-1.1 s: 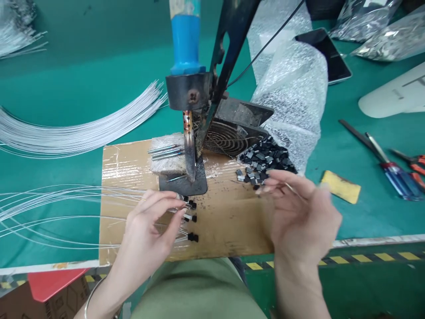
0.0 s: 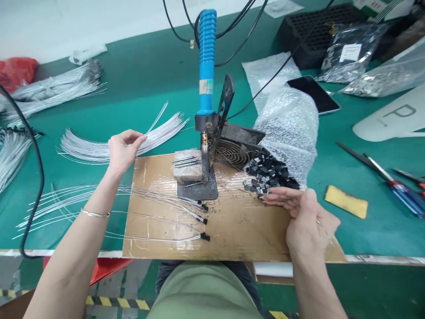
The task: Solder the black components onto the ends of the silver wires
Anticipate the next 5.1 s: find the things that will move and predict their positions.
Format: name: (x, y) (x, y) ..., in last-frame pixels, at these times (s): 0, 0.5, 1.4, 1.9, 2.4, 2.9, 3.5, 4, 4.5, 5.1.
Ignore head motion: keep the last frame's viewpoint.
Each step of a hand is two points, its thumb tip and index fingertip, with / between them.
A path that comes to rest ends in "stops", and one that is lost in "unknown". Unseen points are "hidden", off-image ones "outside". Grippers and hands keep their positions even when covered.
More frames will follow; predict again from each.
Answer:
thin solder wire: (319, 224) (324, 234) (257, 249) (254, 244) (250, 248) (253, 221) (244, 222) (238, 219) stops
small bunch of silver wires: (146, 134) (134, 133) (146, 223) (136, 214) (131, 206) (140, 200) (142, 196) stops
left hand: (145, 137)/(145, 140) (135, 135)/(135, 137) (156, 222)/(151, 230) (163, 225)/(159, 233) (192, 232)/(194, 221) (210, 216)/(207, 224) (205, 210)/(203, 218) (203, 207)/(200, 217) (202, 209)/(200, 219) (203, 213)/(200, 224)
right hand: (309, 188)/(273, 193) (308, 191)/(275, 196) (224, 239)/(223, 248) (217, 233)/(223, 245) (217, 230)/(219, 242) (237, 210)/(227, 220) (218, 209)/(209, 209) (211, 211)/(207, 209) (210, 209)/(207, 209) (212, 211)/(210, 215)

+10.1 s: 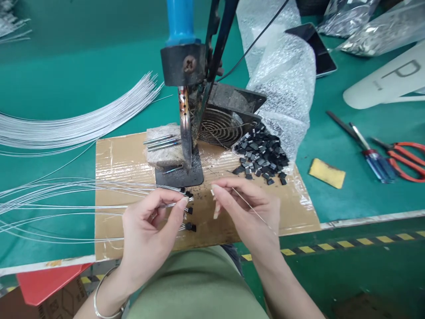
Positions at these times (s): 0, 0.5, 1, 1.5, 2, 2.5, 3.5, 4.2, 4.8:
thin solder wire: (252, 209) (239, 217) (238, 216) (222, 199) (233, 210) (232, 201) (231, 199) stops
small bunch of silver wires: (93, 207) (94, 205) (96, 202) (97, 196) (98, 189) (98, 186) (97, 182) stops
small black component: hidden (194, 201) (194, 201) (193, 190) (192, 181) (191, 175) stops
left hand: (181, 201)/(184, 205) (187, 204)/(191, 209) (187, 202)/(192, 209) (186, 191)/(187, 198) (185, 183)/(185, 189) (184, 177)/(184, 183) stops
right hand: (213, 188)/(213, 187) (197, 201)/(196, 198) (200, 199)/(195, 197) (228, 193)/(222, 201) (208, 194)/(215, 204) (207, 184)/(215, 197) (207, 182)/(214, 196) (207, 183)/(212, 195) (205, 183)/(211, 194)

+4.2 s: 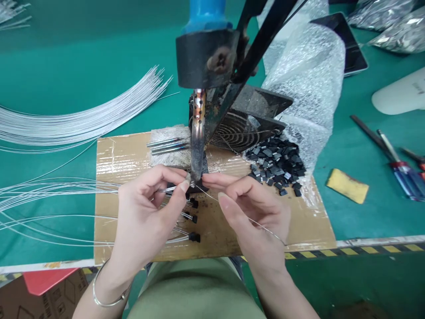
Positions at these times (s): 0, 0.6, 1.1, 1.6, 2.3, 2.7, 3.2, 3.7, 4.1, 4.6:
thin solder wire: (244, 217) (243, 216) (241, 215) (241, 215) (240, 215) (240, 216) (238, 217) stops
right hand: (217, 195)/(223, 211) (214, 195)/(221, 209) (214, 193)/(221, 208) (216, 192)/(221, 207) (214, 193)/(219, 206) (215, 194)/(221, 209) (212, 194)/(217, 208) stops

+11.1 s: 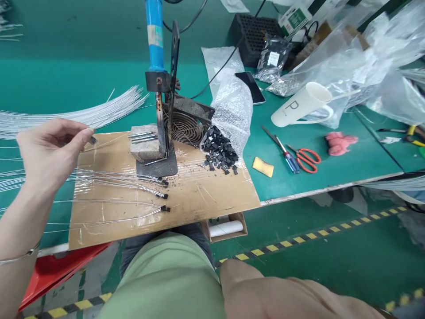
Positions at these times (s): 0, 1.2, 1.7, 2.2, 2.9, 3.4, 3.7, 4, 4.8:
thin solder wire: hidden hidden hidden (179, 203) hidden hidden hidden (220, 201) (194, 200)
small bunch of silver wires: (85, 149) (36, 166) (50, 195) (43, 203) (38, 200) (52, 198) (48, 201) (53, 193) (64, 190)
left hand: (97, 134)/(93, 130) (90, 164)/(86, 167) (96, 191)/(91, 193) (102, 201)/(98, 208) (153, 200)/(152, 210) (150, 199)/(148, 206) (147, 197)/(147, 203) (149, 196)/(149, 201) (158, 195)/(161, 200)

